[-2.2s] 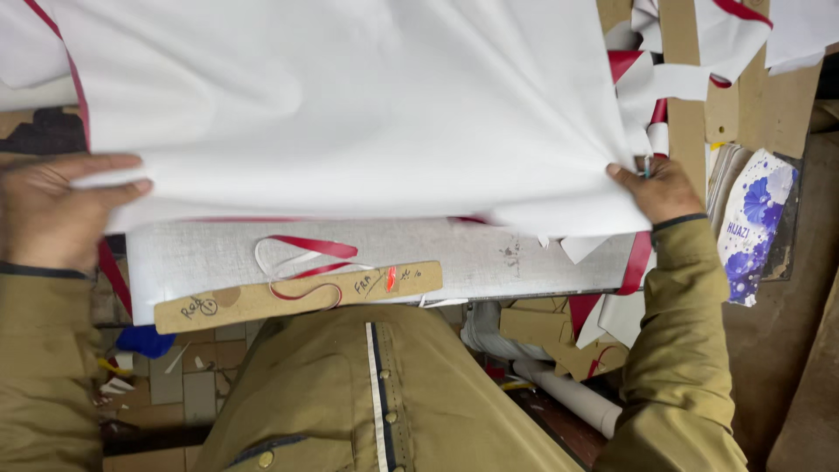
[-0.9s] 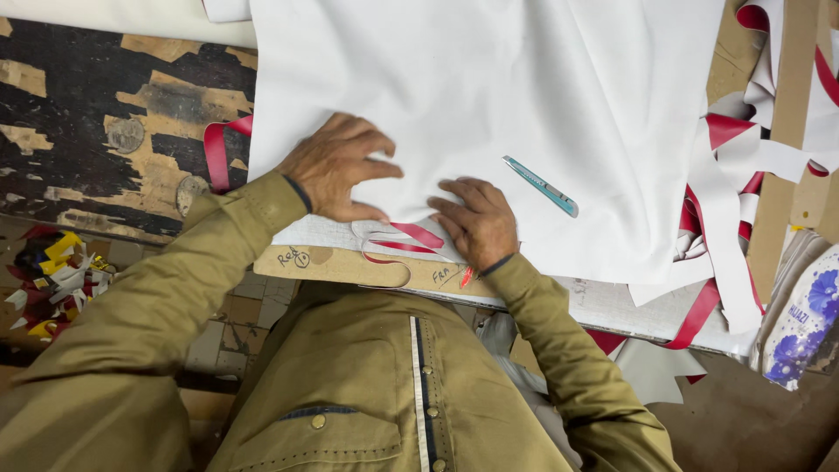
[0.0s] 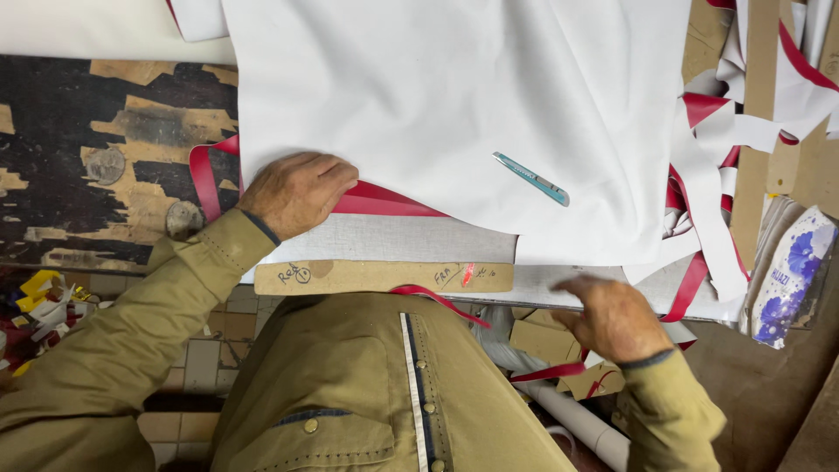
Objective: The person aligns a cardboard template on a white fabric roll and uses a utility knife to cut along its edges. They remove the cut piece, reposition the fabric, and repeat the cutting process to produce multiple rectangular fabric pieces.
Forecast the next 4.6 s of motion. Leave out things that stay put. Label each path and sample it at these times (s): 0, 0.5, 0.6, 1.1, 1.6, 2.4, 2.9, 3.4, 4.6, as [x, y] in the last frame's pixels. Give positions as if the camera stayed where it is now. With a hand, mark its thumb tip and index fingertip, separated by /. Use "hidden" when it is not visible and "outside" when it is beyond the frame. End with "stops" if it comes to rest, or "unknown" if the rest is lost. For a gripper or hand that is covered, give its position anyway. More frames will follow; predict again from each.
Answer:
large white fabric sheet with red backing: [459, 98] [464, 72] [452, 74] [441, 89] [444, 91] [459, 91] [449, 94] [447, 92] [432, 89]
left hand: [348, 183]/[347, 178] [362, 133]/[356, 125] [344, 139]/[355, 135] [318, 185]/[350, 180] [313, 205]/[346, 194] [235, 214]/[260, 201] [238, 103]/[226, 89] [225, 109]/[231, 98] [329, 228]/[334, 222]
right hand: [542, 310]/[545, 285] [531, 223]/[517, 195] [552, 214]/[528, 185] [550, 215]/[525, 185] [544, 240]/[534, 209] [494, 232]/[494, 205] [487, 221]/[505, 174] [497, 212]/[527, 153] [468, 290]/[453, 272]

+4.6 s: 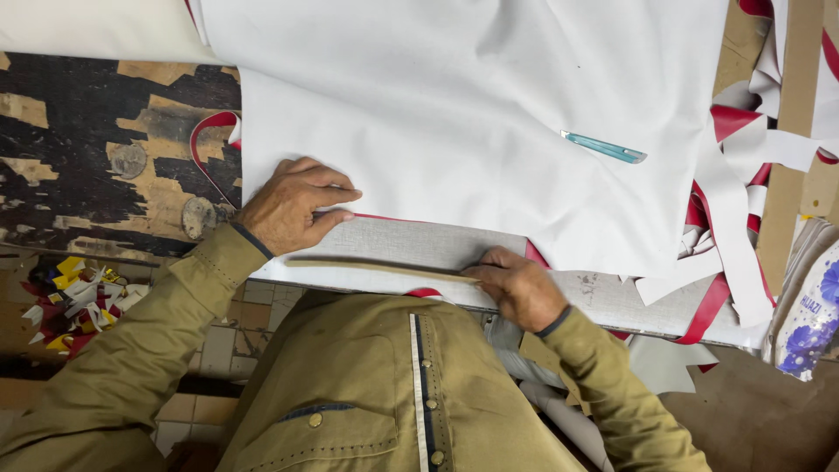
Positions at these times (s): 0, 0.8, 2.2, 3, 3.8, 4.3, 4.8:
long cardboard template with handwriting: [391, 267] [394, 197] [390, 197] [392, 196] [377, 191] stops
teal utility knife: [604, 147] [604, 147] [604, 147] [604, 147] [550, 141] [412, 148] [232, 157]
left hand: [346, 216]/[351, 210] [327, 219]/[320, 181] [322, 214]/[339, 201] [327, 219]/[337, 203] [367, 287]/[364, 206] [371, 294]/[362, 206] [362, 276]/[333, 217]
right hand: [480, 288]/[466, 268] [471, 208]/[470, 184] [507, 226]/[514, 217] [508, 232]/[510, 220] [582, 147]/[578, 135] [468, 165]/[464, 142] [292, 176]/[272, 159]

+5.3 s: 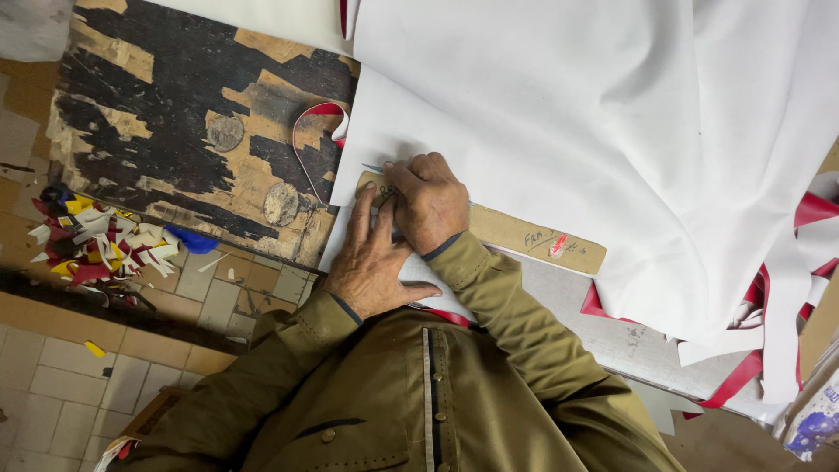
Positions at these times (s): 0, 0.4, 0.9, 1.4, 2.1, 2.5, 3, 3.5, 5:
teal utility knife: [388, 170] [423, 185] [517, 208] [597, 244] [637, 263] [614, 269] [586, 316] [548, 299] [366, 149]
left hand: [436, 296]/[413, 236] [432, 299]/[416, 228] [430, 291]/[429, 217] [426, 296]/[424, 225] [530, 263]/[553, 249] [567, 262]/[594, 250] [570, 261]/[591, 253] [403, 185]/[432, 197] [392, 135]/[430, 173]
right hand: [396, 185]/[388, 167] [430, 204]/[425, 180] [530, 230]/[521, 207] [604, 264]/[599, 247] [640, 278]/[640, 257] [598, 272]/[620, 250] [573, 323]/[587, 296] [527, 306]/[541, 280] [357, 159]/[378, 131]

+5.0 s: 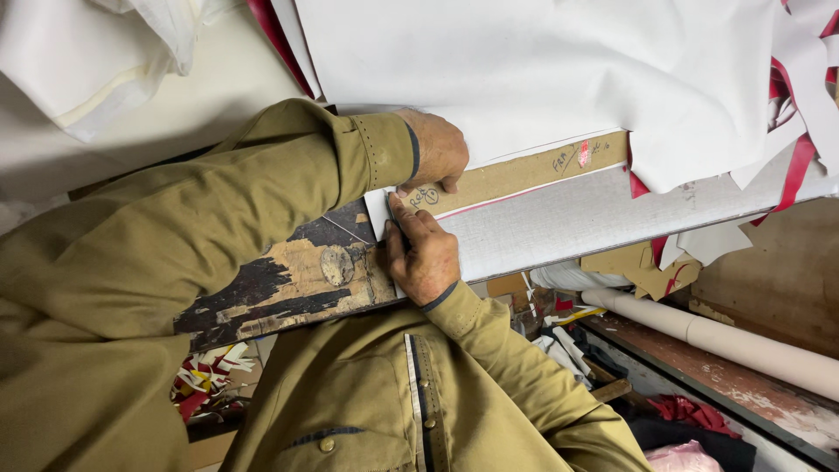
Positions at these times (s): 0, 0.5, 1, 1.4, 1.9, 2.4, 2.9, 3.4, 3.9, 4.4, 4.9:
long cardboard template with handwriting: [514, 174] [514, 174] [514, 174] [514, 174] [514, 174] [514, 174] [514, 174] [543, 173] [541, 225] stops
teal utility knife: [397, 218] [413, 259] [490, 222] [621, 172] [627, 168] [478, 210] [466, 220] [635, 179] [645, 118] stops
rectangular white and red fabric strips: hidden hidden hidden hidden hidden hidden hidden hidden [502, 174] [518, 192] [520, 187]
left hand: [400, 190]/[447, 197] [433, 192]/[438, 195] [452, 188]/[436, 189] [446, 213]/[458, 182] [453, 218]/[454, 195] [461, 188]/[465, 192] [448, 203]/[460, 199] [440, 198]/[463, 164] [464, 222]/[427, 131] [416, 188]/[393, 131] [442, 194]/[388, 133]
right hand: [392, 228]/[393, 196] [413, 271]/[409, 238] [507, 230]/[485, 215] [603, 173]/[604, 141] [602, 174]/[609, 144] [499, 216]/[474, 207] [485, 228]/[463, 214] [634, 174]/[617, 169] [500, 195]/[498, 156] [495, 208]/[492, 194] [556, 155]/[556, 134]

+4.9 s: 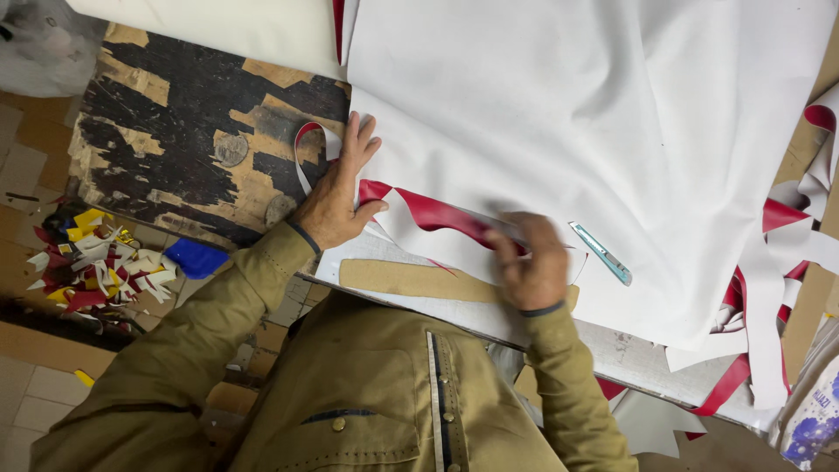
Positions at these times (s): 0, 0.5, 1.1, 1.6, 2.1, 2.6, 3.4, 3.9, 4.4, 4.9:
large white fabric sheet with red backing: [577, 118] [577, 118] [577, 118] [577, 118] [577, 118] [577, 118] [583, 132] [581, 143] [667, 142] [667, 142]
teal utility knife: [602, 253] [599, 247] [393, 193] [401, 198] [431, 271] hidden outside outside outside outside
rectangular white and red fabric strips: [459, 245] [469, 255] [469, 255] [469, 255] [490, 265] [778, 226] outside outside outside outside
left hand: [386, 206]/[358, 117] [379, 229]/[347, 126] [362, 213]/[351, 128] [356, 212]/[357, 129] [359, 204]/[378, 139] [576, 296]/[608, 187] [618, 270]/[616, 269] [633, 261]/[627, 263] [635, 387]/[693, 321] [449, 180]/[396, 124]
right hand: [505, 237]/[515, 218] [588, 244]/[590, 234] [412, 202]/[389, 185] [420, 208]/[408, 187] [433, 268]/[438, 251] [755, 247]/[775, 247] outside outside outside [802, 267]/[832, 274]

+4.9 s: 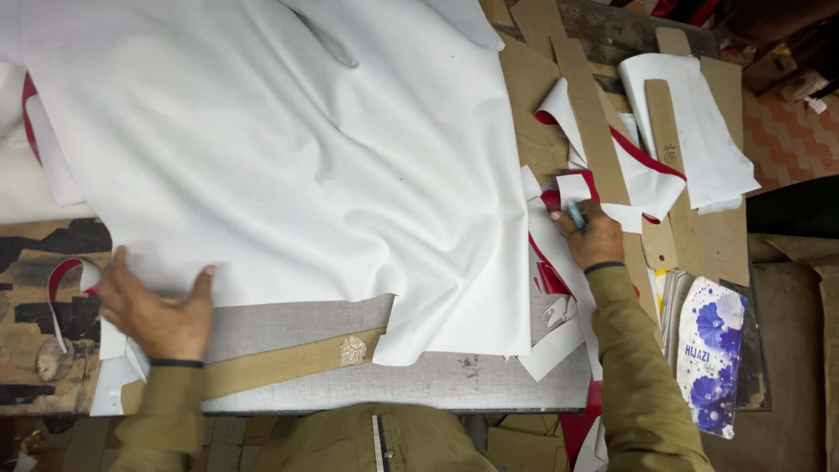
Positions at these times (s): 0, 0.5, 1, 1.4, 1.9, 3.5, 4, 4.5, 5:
large white fabric sheet with red backing: [295, 151] [304, 164] [294, 169] [285, 169] [270, 157] [308, 132] [297, 141] [285, 161] [308, 223]
teal utility knife: [577, 216] [531, 212] stops
left hand: [222, 270]/[136, 247] [118, 251]/[101, 243] [116, 261]/[96, 259] [128, 273]/[124, 260] [110, 239]/[107, 226] [107, 27]/[128, 14] [139, 126]/[134, 118] [150, 211]/[143, 171] [170, 270]/[193, 240]
right hand: [555, 206]/[578, 201] [516, 250]/[518, 241] [522, 281]/[530, 264] [550, 283]/[544, 267] [516, 195]/[529, 199] [458, 7]/[453, 6] [492, 140]/[506, 130] [524, 250]/[528, 211] [524, 282]/[558, 250]

